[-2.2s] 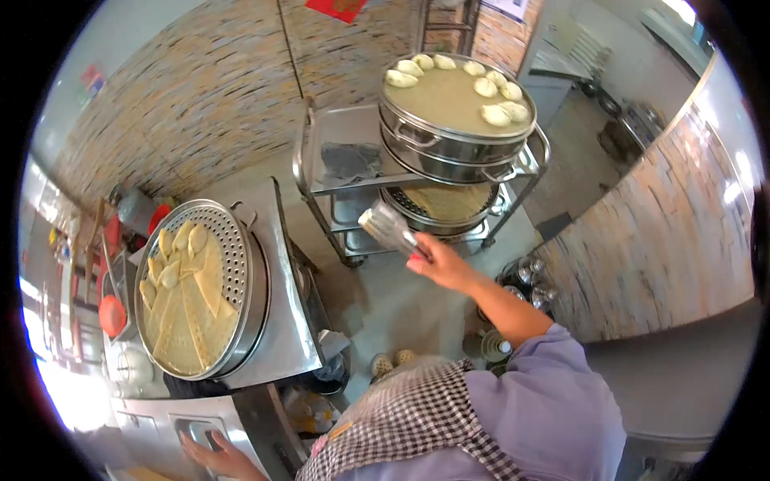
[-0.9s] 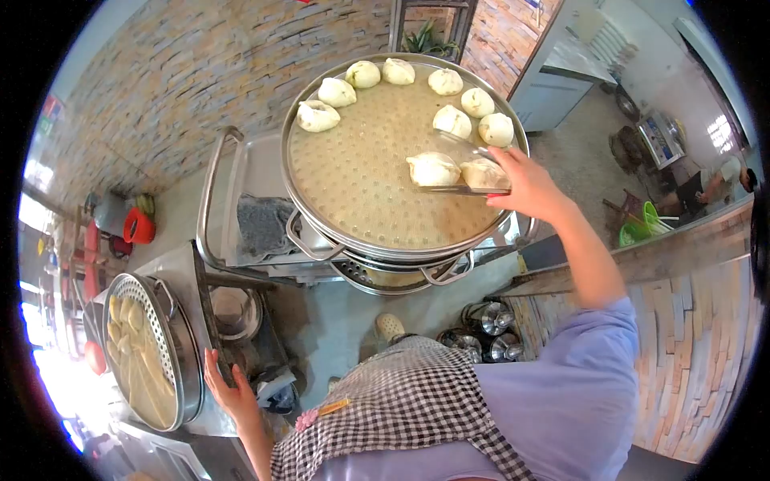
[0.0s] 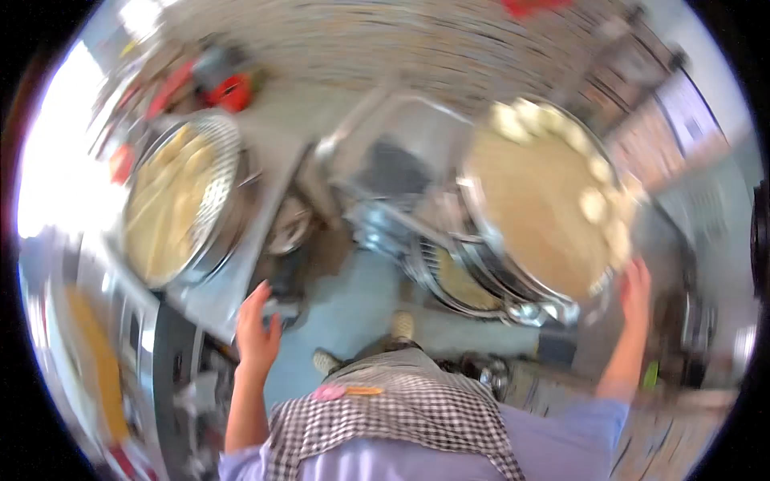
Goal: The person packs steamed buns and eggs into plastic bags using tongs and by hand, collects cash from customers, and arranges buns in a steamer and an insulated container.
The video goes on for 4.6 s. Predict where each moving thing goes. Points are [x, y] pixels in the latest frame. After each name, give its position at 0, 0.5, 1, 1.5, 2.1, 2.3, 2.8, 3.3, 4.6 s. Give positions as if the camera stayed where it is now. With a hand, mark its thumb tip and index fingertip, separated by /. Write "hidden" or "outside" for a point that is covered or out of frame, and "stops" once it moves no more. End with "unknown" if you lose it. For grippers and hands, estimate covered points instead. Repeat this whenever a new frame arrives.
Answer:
metal tongs with red grips: [633, 234] [283, 221] [107, 294] [62, 329] [68, 351] [73, 346] [65, 328] [253, 346] [583, 244]
oval pleated white bun: [630, 192] [256, 153] [106, 279] [64, 320] [73, 352] [79, 349] hidden hidden hidden
oval pleated white bun: [618, 240] [287, 218] [120, 305] [69, 332] [68, 346] [74, 341] hidden hidden hidden
oval pleated white bun: [593, 204] [593, 204] [593, 204] [593, 204] [593, 204] [593, 204] [593, 204] [593, 204] [578, 218]
left hand: [274, 316]/[265, 285] [121, 385]/[105, 373] [86, 376]/[75, 363] unknown
right hand: [632, 271]/[631, 259] [291, 239]/[294, 225] [113, 308]/[117, 305] [62, 332]/[69, 333] [68, 348]/[64, 341] [75, 343]/[67, 336] [74, 336]/[59, 313] [255, 378]/[277, 347] [571, 260]/[595, 258]

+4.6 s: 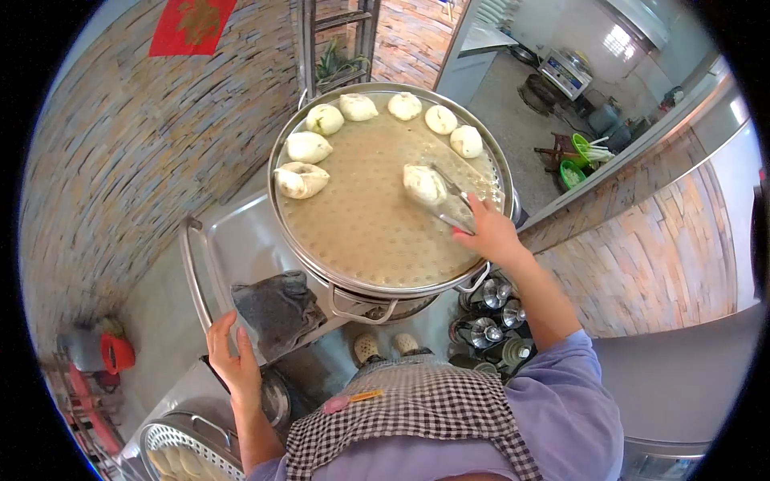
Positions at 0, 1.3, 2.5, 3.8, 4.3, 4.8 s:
metal tongs with red grips: [452, 202] [457, 196] hidden hidden hidden outside
oval pleated white bun: [423, 184] [455, 196] hidden hidden hidden hidden
round pleated white bun: [466, 142] [458, 207] outside hidden hidden hidden
left hand: [239, 331]/[232, 317] [311, 392]/[300, 384] unknown
right hand: [459, 229]/[472, 197] [472, 228]/[482, 185] unknown

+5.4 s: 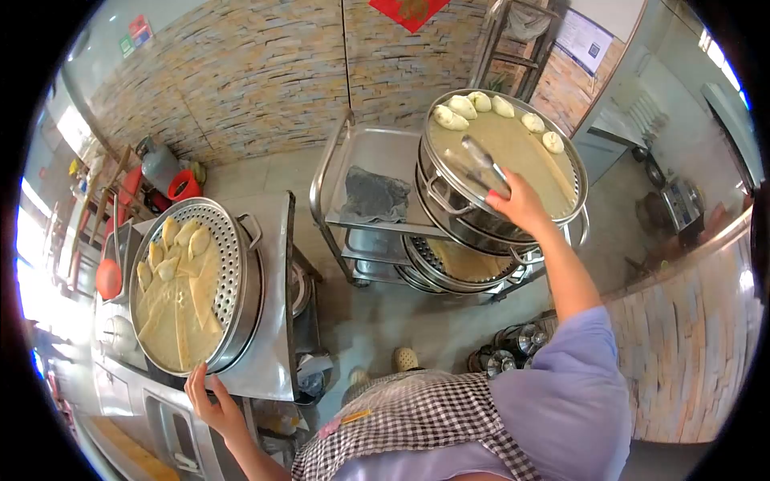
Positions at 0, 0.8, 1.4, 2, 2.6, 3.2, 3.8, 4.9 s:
metal tongs with red grips: [481, 171] [479, 116] [483, 109] [513, 121] [495, 155] [501, 155] [191, 393] hidden
oval pleated white bun: [450, 118] [461, 103] [467, 144] [467, 144] [467, 144] [460, 121] [136, 347] hidden
oval pleated white bun: [462, 107] [462, 107] [462, 107] [489, 106] [499, 160] [489, 158] [193, 368] [118, 475]
left hand: [209, 378]/[201, 368] [299, 163]/[299, 156] [339, 160]/[338, 155] [351, 182]/[349, 176] [386, 214]/[384, 204] [317, 357]/[309, 348] outside unknown
right hand: [489, 200]/[501, 169] [481, 123]/[482, 133] [491, 128]/[501, 108] [521, 130]/[516, 127] [511, 177]/[513, 144] [507, 156]/[499, 162] [186, 391]/[191, 387] unknown

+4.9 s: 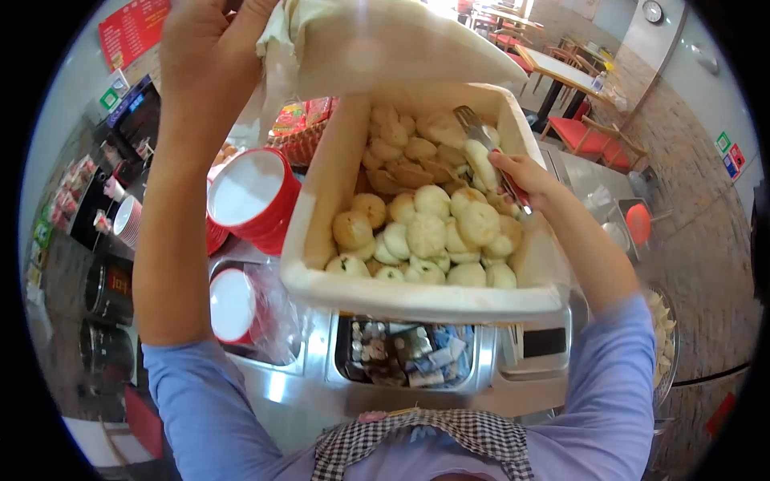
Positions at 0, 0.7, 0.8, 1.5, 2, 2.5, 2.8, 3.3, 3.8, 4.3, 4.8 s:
metal tongs with red grips: [491, 154] [428, 113] [420, 112] [448, 141] [463, 115] [612, 267] [594, 424] outside hidden hidden hidden
white cloth-wrapped lid: [385, 46] [295, 69] [298, 68] [291, 79] [278, 85] [430, 159] [599, 325] [599, 325] hidden hidden hidden
left hand: outside [167, 48]/[176, 41] [167, 51]/[176, 41] [167, 66]/[174, 55] [173, 70]/[181, 57] [479, 216]/[489, 211] [604, 340]/[631, 326] outside outside [654, 463]/[658, 461] [652, 474]/[656, 472]
right hand: [489, 155]/[490, 173] [429, 130]/[447, 124] [427, 131]/[438, 114] [470, 152]/[462, 127] [456, 124]/[476, 129] [599, 308]/[625, 282] [578, 448]/[589, 435] outside unknown

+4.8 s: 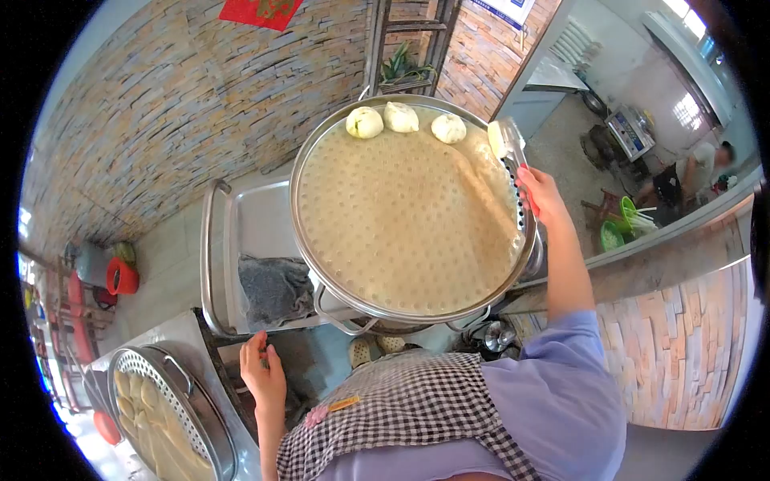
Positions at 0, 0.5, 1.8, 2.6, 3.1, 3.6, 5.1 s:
metal tongs with red grips: [515, 159] [449, 167] [415, 127] [489, 229] [497, 241] [476, 208] outside
round pleated white bun: [498, 138] [413, 200] [413, 200] [413, 200] [413, 200] [413, 200] hidden
round pleated white bun: [449, 129] [449, 129] [449, 129] [449, 129] [479, 219] [479, 217] outside
oval pleated white bun: [401, 118] [401, 118] [399, 115] [457, 189] [457, 189] [456, 187] outside
left hand: [267, 348]/[262, 334] [276, 345]/[271, 331] [272, 372]/[266, 358] [308, 336]/[307, 321] [306, 351]/[306, 337] [311, 366]/[308, 352] unknown
right hand: [519, 172]/[514, 174] [462, 204]/[479, 159] [427, 144]/[441, 124] [502, 264]/[518, 221] [504, 278]/[530, 236] [481, 239]/[506, 205] outside

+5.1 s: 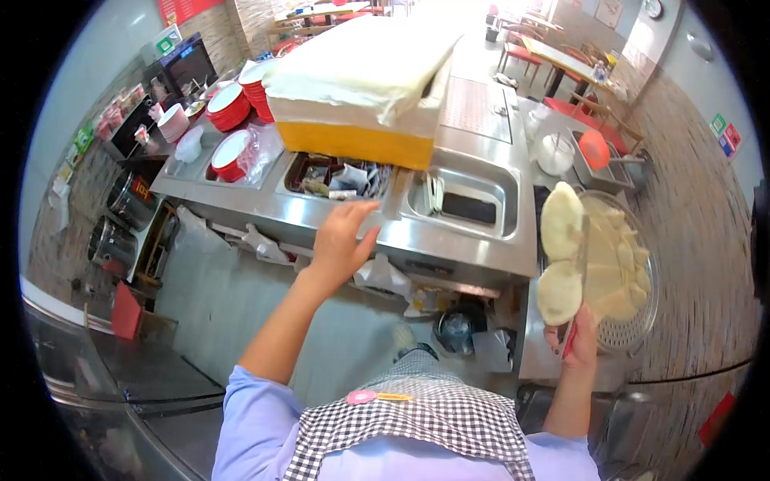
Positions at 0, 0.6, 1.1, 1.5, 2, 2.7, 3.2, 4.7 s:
metal tongs with red grips: [577, 283] [488, 119] [379, 39] [376, 40] [401, 49] [453, 93] [350, 61] [360, 60]
white cloth-wrapped lid: [359, 66] [341, 17] [293, 2] [280, 10] [304, 2] [316, 14] [283, 15] [272, 30]
round pleated white bun: [559, 292] [489, 155] [402, 65] hidden hidden hidden hidden hidden
oval pleated white bun: [562, 221] [471, 99] [381, 49] hidden hidden hidden hidden hidden
left hand: [374, 229]/[376, 204] [314, 17]/[317, 16] outside outside outside [263, 2]/outside [231, 2]/outside [224, 9]/[227, 4]
right hand: [587, 302]/[563, 293] [496, 123]/[484, 142] [377, 39]/[382, 50] [363, 52]/[382, 49] [399, 64]/[418, 42] [456, 115]/[465, 99] [362, 57]/[366, 58] [358, 68]/[360, 66]

